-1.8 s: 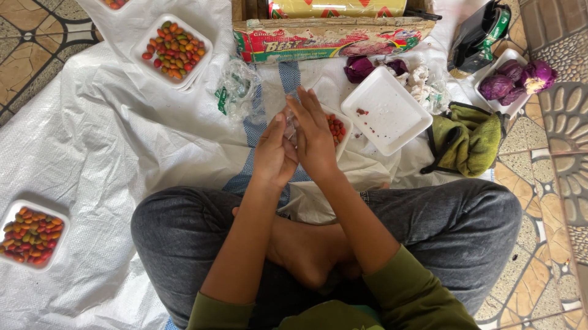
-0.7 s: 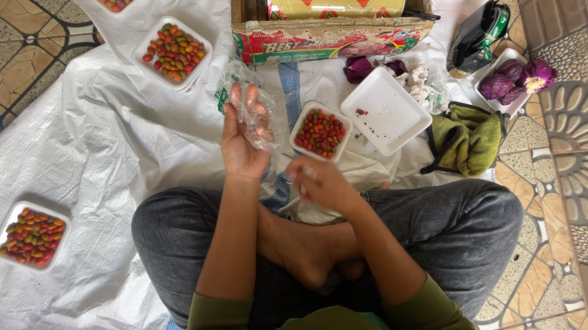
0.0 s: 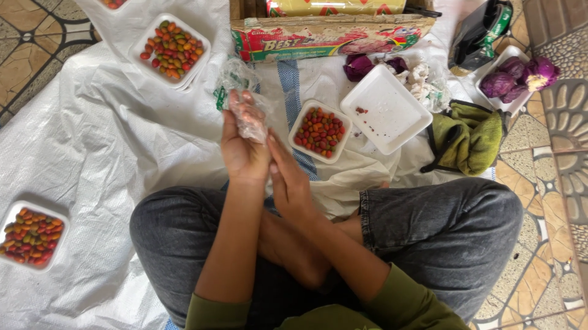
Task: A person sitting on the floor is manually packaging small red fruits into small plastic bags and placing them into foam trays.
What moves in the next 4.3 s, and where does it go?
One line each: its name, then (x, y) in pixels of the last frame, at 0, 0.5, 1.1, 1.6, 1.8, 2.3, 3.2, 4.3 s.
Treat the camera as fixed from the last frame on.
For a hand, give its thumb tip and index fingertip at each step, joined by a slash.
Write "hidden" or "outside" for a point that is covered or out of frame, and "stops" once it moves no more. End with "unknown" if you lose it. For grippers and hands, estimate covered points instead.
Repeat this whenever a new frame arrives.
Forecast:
clear plastic film: (248, 116) (269, 123) (313, 153) (295, 142) (307, 152) (306, 153) stops
white foam tray with scraps: (386, 109) (386, 109) (386, 109) (386, 109) (386, 109) (386, 110) (454, 96) (452, 102)
left hand: (221, 110)/(233, 93) (234, 105)/(250, 88) (297, 127)/(318, 125) (289, 121)/(302, 123) (299, 128)/(313, 137) (298, 128)/(311, 143) (296, 127)/(309, 140) (287, 126)/(299, 145)
right hand: (275, 164)/(268, 136) (382, 124)/(386, 104) (340, 139)/(318, 153) (362, 127)/(362, 133) (345, 128)/(335, 127) (411, 106)/(430, 92) (461, 130)/(433, 143) (323, 132)/(318, 131)

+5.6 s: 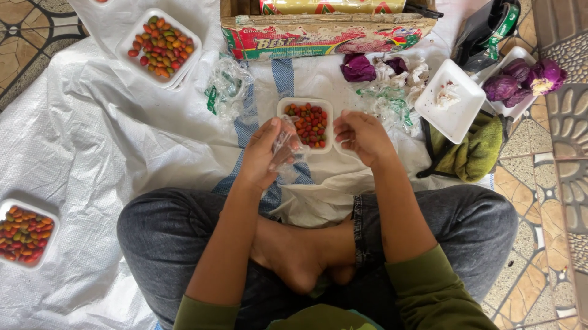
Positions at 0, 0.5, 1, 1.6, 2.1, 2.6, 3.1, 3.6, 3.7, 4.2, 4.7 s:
clear plastic film: (288, 147) (296, 140) (303, 127) (337, 139) (338, 144) (326, 142) (315, 147) (310, 156) (310, 155) (307, 136) (302, 164)
left hand: (271, 119)/(288, 131) (273, 118)/(292, 128) (255, 113)/(273, 116) (301, 137)/(296, 107) (303, 156)/(309, 139) (284, 162)/(285, 162) (267, 114)/(275, 119) (264, 115)/(276, 120) (263, 117)/(277, 121) (260, 113)/(273, 120) (266, 128)/(276, 136)
right hand: (346, 110)/(338, 120) (313, 130)/(317, 134) (357, 105)/(362, 111) (351, 112)/(348, 113) (350, 120)/(346, 122) (368, 112)/(368, 115) (354, 110)/(339, 133) (329, 117)/(308, 156) (329, 118)/(311, 156) (348, 113)/(346, 114) (330, 143)/(335, 134)

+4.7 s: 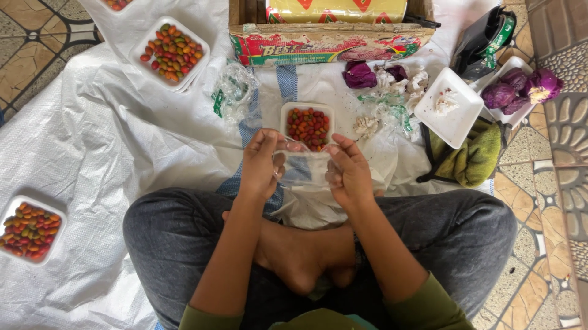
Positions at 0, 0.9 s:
clear plastic film: (304, 167) (307, 130)
left hand: (269, 130)/(279, 139) (274, 88)/(275, 97)
right hand: (332, 146)/(337, 138) (342, 104)/(342, 98)

